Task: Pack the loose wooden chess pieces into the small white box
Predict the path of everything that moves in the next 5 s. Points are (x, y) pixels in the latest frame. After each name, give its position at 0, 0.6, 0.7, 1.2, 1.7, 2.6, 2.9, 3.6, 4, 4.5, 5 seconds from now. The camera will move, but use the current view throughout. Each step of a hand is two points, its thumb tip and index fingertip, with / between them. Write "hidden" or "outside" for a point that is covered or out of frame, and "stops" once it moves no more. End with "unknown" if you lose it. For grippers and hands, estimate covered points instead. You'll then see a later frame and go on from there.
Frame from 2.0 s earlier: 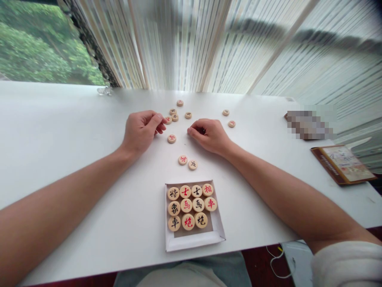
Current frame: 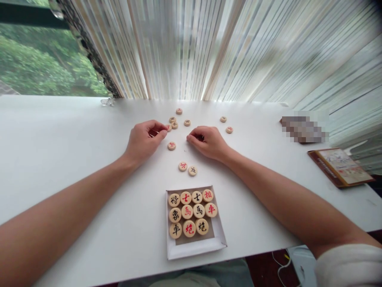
round wooden chess piece with red character: (183, 167) (183, 167) (183, 167) (183, 167) (183, 167) (182, 165) (184, 147) (180, 142) stops
left hand: (167, 132)/(168, 130) (164, 131)/(166, 130) (164, 131)/(165, 129) (162, 132)/(165, 125) (167, 135)/(173, 129) (160, 129)/(163, 125) (173, 138)/(173, 143) (181, 142)/(179, 147) (184, 142)/(181, 143) (183, 144)/(183, 143) (181, 140)/(183, 142)
right hand: (189, 137)/(189, 142) (188, 138)/(189, 143) (188, 138)/(189, 143) (188, 138)/(189, 143) (189, 138)/(189, 143) (184, 168)/(187, 164) (183, 154)/(184, 149) (179, 148)/(179, 142) (179, 149)/(180, 141) (179, 151)/(181, 143) (181, 141)/(179, 138)

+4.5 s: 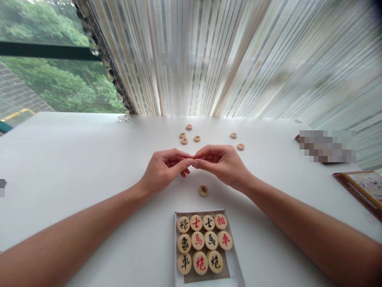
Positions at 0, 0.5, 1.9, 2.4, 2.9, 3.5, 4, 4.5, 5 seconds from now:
left hand: (195, 162)/(195, 161) (193, 159)/(194, 160) (197, 171)/(192, 159) (199, 174)/(195, 164) (197, 168)/(192, 157) (198, 169)/(196, 160) (199, 169)/(196, 160) (198, 169)/(196, 162) (195, 165)/(194, 158)
right hand: (191, 170)/(193, 161) (194, 159)/(191, 155) (191, 166)/(188, 158) (192, 165)/(191, 162) (195, 161)/(189, 156) (190, 169)/(192, 165) (192, 164)/(192, 165) (191, 166)/(192, 165) (191, 167)/(187, 162)

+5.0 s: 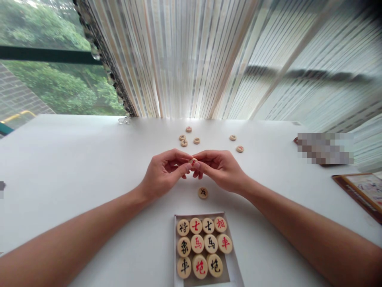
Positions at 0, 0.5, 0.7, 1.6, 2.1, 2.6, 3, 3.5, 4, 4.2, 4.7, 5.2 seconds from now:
right hand: (191, 170)/(187, 165) (192, 172)/(189, 157) (194, 169)/(193, 154) (192, 170)/(190, 156) (193, 166)/(191, 166) (191, 174)/(193, 172) (194, 163)/(198, 174) (191, 175)/(196, 175) (195, 164)/(198, 174) (193, 173)/(197, 175) (196, 167)/(198, 173) (195, 179)/(193, 164)

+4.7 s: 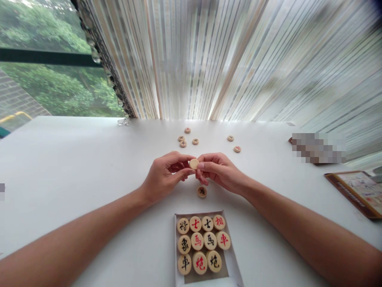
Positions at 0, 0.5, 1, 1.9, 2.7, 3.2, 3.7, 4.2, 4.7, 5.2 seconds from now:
round wooden chess piece with red character: (194, 163) (194, 166) (204, 181) (231, 249) (229, 262) (229, 258) (226, 257) stops
left hand: (196, 172)/(197, 161) (194, 171)/(194, 165) (197, 184)/(206, 184) (194, 183)/(203, 178) (195, 184)/(205, 179) (195, 183)/(204, 180) (177, 156)/(183, 153) (160, 140)/(165, 140) (167, 157)/(175, 148) (175, 155)/(177, 151)
right hand: (196, 167)/(197, 173) (194, 178)/(192, 164) (204, 196)/(197, 178) (232, 269)/(233, 249) (234, 278)/(230, 272) (232, 268)/(226, 266) (238, 241)/(234, 244) (198, 154)/(196, 155) (196, 156)/(192, 156) (195, 157)/(192, 157)

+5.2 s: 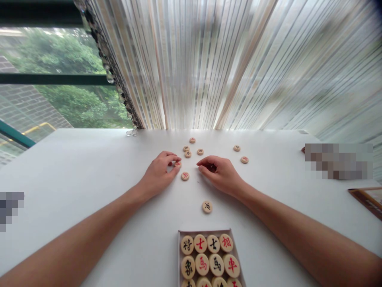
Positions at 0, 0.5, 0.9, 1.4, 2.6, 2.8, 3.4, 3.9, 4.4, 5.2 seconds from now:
round wooden chess piece with red character: (178, 163) (188, 171) (190, 175) (193, 177) (194, 171) (193, 170) (194, 170) (199, 173) stops
left hand: (180, 166)/(182, 161) (194, 175)/(185, 169) (197, 181)/(188, 175) (194, 174)/(194, 177) (196, 174)/(196, 168) (195, 173)/(196, 164) (197, 178)/(198, 164) (198, 182)/(202, 170) stops
right hand: (200, 168)/(197, 167) (194, 172)/(192, 175) (192, 175)/(194, 183) (193, 176)/(196, 182) (194, 175)/(194, 173) (196, 171)/(193, 171) (195, 176)/(194, 169) (190, 183)/(198, 176) (197, 172)/(196, 177) (193, 178)/(197, 178)

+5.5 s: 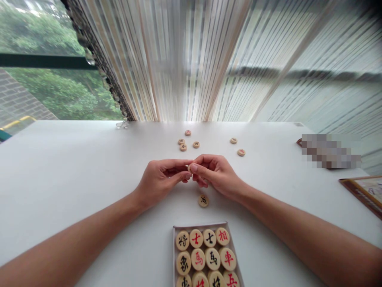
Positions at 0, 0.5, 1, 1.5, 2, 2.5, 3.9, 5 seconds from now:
left hand: (193, 176)/(196, 162) (193, 179)/(197, 163) (193, 175)/(195, 162) (193, 175)/(194, 162) (193, 175)/(195, 162) (191, 170)/(187, 160) (192, 175)/(193, 162) (193, 176)/(194, 164)
right hand: (187, 172)/(191, 172) (186, 175)/(192, 173) (190, 175)/(190, 171) (190, 178)/(191, 171) (188, 178)/(190, 170) (192, 172)/(194, 160) (187, 172)/(190, 177) (186, 178)/(189, 176)

